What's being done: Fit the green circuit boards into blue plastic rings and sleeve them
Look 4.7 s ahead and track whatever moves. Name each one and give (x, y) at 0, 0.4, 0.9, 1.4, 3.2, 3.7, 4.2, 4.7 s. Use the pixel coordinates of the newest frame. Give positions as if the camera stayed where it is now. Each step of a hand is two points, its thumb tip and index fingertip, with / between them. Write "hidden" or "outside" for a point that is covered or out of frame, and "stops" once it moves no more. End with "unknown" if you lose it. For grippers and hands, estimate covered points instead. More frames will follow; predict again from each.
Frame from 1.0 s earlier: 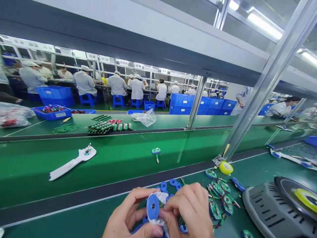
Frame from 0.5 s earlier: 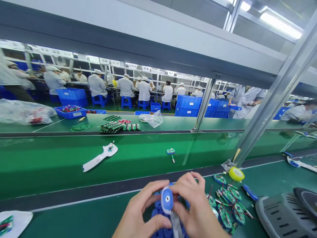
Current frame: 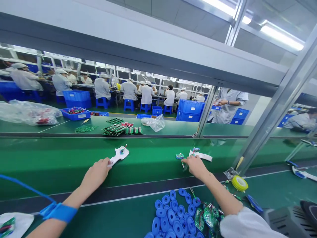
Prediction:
white plastic sleeve with blue ring fitted: (200, 156) (207, 157) (207, 157) (207, 157) (207, 157) (207, 157) (207, 157) hidden
white plastic sleeve with wired board: (117, 157) (88, 200) (86, 212) (86, 212) (86, 212) (79, 218) (134, 210) (155, 231)
green circuit board with metal tube: (180, 157) (186, 159) (189, 179) (168, 209) (161, 228) (174, 220) (175, 212) (157, 227)
blue oval plastic ring: hidden outside (127, 226) (153, 208) (154, 225) (168, 195) (165, 198) (148, 229)
left hand: (114, 165)/(111, 165) (82, 220)/(79, 215) (128, 231)/(140, 223) (158, 215)/(159, 193) outside/(160, 212) (74, 203)/(93, 181) (121, 197)/(123, 178) outside/(157, 207)
right hand: (185, 164)/(186, 160) (187, 166)/(188, 163) (193, 156)/(188, 162) (163, 211)/(160, 211) (164, 224)/(158, 237) (168, 200)/(169, 205) (165, 205)/(170, 203) (160, 223)/(153, 219)

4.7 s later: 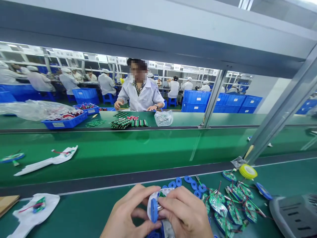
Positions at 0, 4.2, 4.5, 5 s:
white plastic sleeve with wired board: (159, 213) (158, 208) (153, 211) (192, 147)
blue oval plastic ring: (154, 210) (153, 196) (154, 194) (173, 165)
right hand: (164, 205)/(157, 203) (170, 190)/(168, 198) (165, 195)/(158, 196) (175, 151)/(174, 149)

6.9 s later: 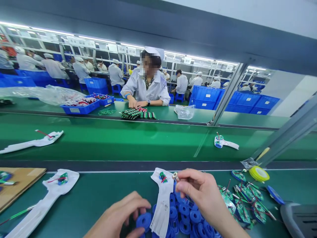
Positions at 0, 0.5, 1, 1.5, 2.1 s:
green circuit board with metal tube: (178, 182) (191, 191) (185, 196) (186, 203) (186, 192)
blue oval plastic ring: hidden (165, 189) (166, 197) (168, 205) (166, 191)
right hand: (175, 184)/(174, 181) (178, 193)/(172, 193) (177, 198)/(172, 200) (175, 203)/(173, 208) (175, 191)/(171, 195)

